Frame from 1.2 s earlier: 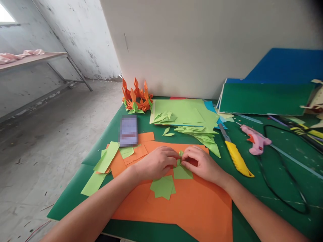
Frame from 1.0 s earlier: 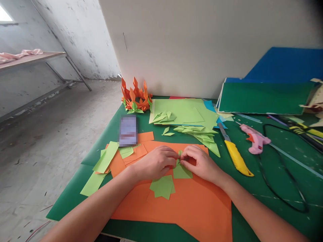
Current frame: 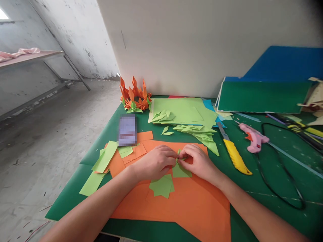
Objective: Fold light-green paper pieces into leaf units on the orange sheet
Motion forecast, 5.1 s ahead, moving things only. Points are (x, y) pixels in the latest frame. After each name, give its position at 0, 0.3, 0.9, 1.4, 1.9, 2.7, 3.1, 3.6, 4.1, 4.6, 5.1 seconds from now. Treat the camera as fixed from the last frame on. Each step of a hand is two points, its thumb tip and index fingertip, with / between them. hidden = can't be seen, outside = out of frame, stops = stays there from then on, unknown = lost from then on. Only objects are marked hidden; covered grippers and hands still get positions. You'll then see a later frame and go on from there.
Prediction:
left hand: (171, 165)/(174, 171) (168, 164)/(175, 170) (171, 166)/(173, 172) (167, 164)/(176, 170) (171, 167)/(174, 171) (179, 172)/(187, 167) stops
right hand: (181, 159)/(183, 161) (180, 158)/(182, 160) (179, 158)/(182, 161) (180, 156)/(183, 159) (184, 153)/(184, 157) (186, 151)/(183, 150) (185, 151)/(181, 146) (184, 151)/(182, 156) (185, 153)/(181, 157) stops

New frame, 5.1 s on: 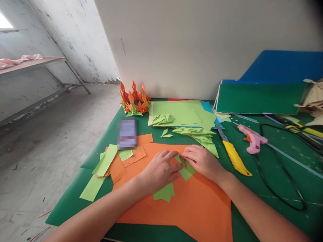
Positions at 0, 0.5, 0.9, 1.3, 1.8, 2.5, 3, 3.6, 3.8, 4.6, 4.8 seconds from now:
small light-green paper piece: (185, 168) (184, 169) (182, 165) (181, 163) (179, 161) (178, 161) (183, 162) stops
left hand: (180, 173)/(185, 167) (178, 171)/(181, 163) (166, 160)/(176, 163) (165, 162)/(176, 166) (166, 161)/(175, 167) (164, 161)/(174, 169) (165, 159)/(176, 166) (164, 162)/(176, 168) (164, 162)/(176, 167) (167, 162)/(178, 167) (168, 163)/(177, 167)
right hand: (185, 156)/(180, 159) (184, 159)/(178, 155) (183, 160)/(176, 160) (184, 159)/(181, 161) (181, 164)/(180, 167) (181, 163)/(181, 167) (182, 161)/(182, 164) (182, 160)/(183, 163) (182, 160)/(183, 163) (181, 160)/(177, 155) (182, 160)/(178, 158)

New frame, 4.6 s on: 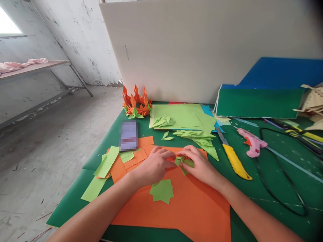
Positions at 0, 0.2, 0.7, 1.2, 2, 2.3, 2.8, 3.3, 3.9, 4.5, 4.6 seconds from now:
left hand: (168, 164)/(178, 170) (168, 165)/(178, 170) (174, 165)/(179, 165) (178, 161)/(176, 164) (174, 162)/(174, 162) (173, 162)/(175, 163) (177, 164)/(175, 169) (175, 164)/(176, 169) (173, 162)/(177, 167) (170, 162)/(174, 167) (170, 162)/(173, 168)
right hand: (182, 162)/(178, 157) (183, 162)/(179, 161) (181, 161)/(183, 164) (179, 161)/(182, 163) (179, 161)/(180, 163) (180, 160)/(181, 162) (180, 159)/(181, 162) (180, 158)/(180, 162) (180, 160)/(178, 164) stops

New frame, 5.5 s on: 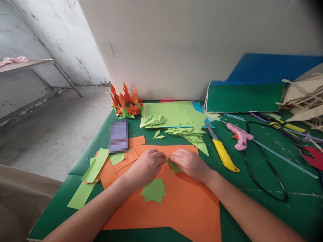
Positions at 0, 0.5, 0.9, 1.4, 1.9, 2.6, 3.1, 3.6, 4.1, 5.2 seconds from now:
left hand: (162, 161)/(167, 166) (161, 161)/(169, 163) (161, 162)/(169, 162) (162, 162)/(169, 162) (163, 162)/(171, 164) (164, 159)/(168, 158) (167, 159)/(168, 158) (167, 159)/(168, 158) (166, 159)/(168, 160) (164, 167)/(169, 172)
right hand: (172, 160)/(172, 164) (173, 160)/(171, 164) (171, 167)/(170, 163) (177, 157)/(170, 159) (173, 163)/(172, 165) (173, 158)/(175, 162) stops

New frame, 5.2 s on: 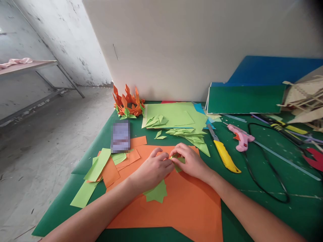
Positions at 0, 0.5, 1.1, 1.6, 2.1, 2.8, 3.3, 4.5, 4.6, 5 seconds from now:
left hand: (165, 167)/(170, 172) (166, 167)/(169, 172) (172, 162)/(171, 158) (172, 161)/(168, 167) (169, 163)/(167, 168) (171, 167)/(174, 164) (171, 165)/(173, 166) (169, 166)/(171, 169) stops
right hand: (174, 158)/(172, 158) (173, 157)/(173, 160) (175, 155)/(176, 159) (176, 157)/(176, 161) (176, 161)/(177, 164) (178, 158)/(178, 161) (179, 158)/(177, 161) (179, 159)/(181, 166) (179, 159)/(180, 166) (179, 160)/(178, 164)

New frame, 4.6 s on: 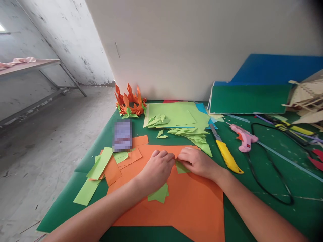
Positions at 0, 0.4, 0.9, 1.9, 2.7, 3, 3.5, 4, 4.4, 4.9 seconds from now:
left hand: (170, 166)/(172, 168) (169, 166)/(173, 168) (169, 166)/(175, 167) (173, 163)/(174, 167) (169, 162)/(170, 163) (170, 162)/(170, 163) (170, 162)/(171, 162) (171, 159)/(171, 161) (173, 165)/(173, 168) (176, 166)/(173, 169)
right hand: (180, 159)/(182, 165) (181, 160)/(180, 164) (182, 160)/(186, 166) (177, 165)/(178, 168) (179, 162)/(181, 165) (180, 162)/(180, 164) (179, 161)/(178, 164) (178, 158)/(176, 156) (177, 159)/(181, 167) (179, 156)/(181, 165)

